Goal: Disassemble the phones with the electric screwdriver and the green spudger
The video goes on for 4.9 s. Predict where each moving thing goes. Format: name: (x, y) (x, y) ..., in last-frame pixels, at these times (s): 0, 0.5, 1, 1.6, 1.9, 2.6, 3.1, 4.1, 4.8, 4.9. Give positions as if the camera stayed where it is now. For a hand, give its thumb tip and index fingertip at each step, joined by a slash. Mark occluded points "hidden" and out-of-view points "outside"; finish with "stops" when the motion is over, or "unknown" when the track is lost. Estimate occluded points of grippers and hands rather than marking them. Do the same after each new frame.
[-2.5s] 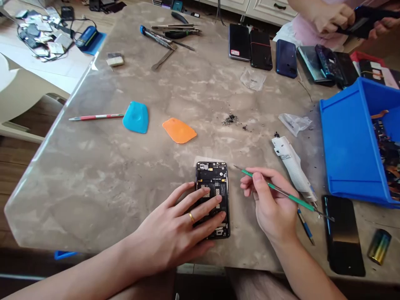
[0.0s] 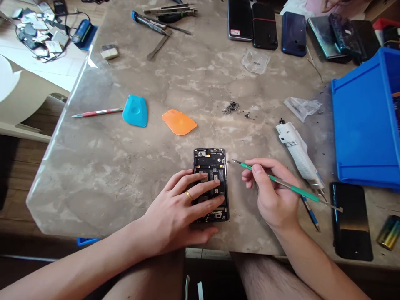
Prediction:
left hand: (215, 223)/(224, 200) (213, 219)/(223, 200) (212, 217)/(223, 201) (213, 217)/(224, 201) (214, 215)/(224, 200) (214, 216)/(225, 198) (215, 216)/(225, 198) (213, 213)/(229, 191) (206, 207)/(217, 203) (206, 209)/(220, 202)

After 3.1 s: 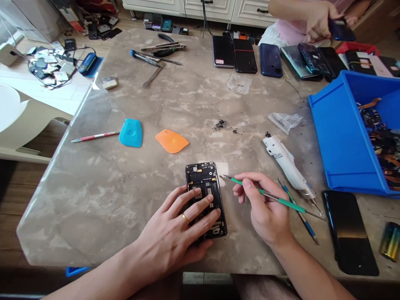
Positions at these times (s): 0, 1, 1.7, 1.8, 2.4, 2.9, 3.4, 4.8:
left hand: (210, 234)/(219, 214) (208, 231)/(222, 207) (201, 226)/(211, 220) (200, 227)/(214, 219) (202, 233)/(215, 220) (203, 239)/(217, 222) (204, 241)/(216, 222) (204, 243)/(220, 219)

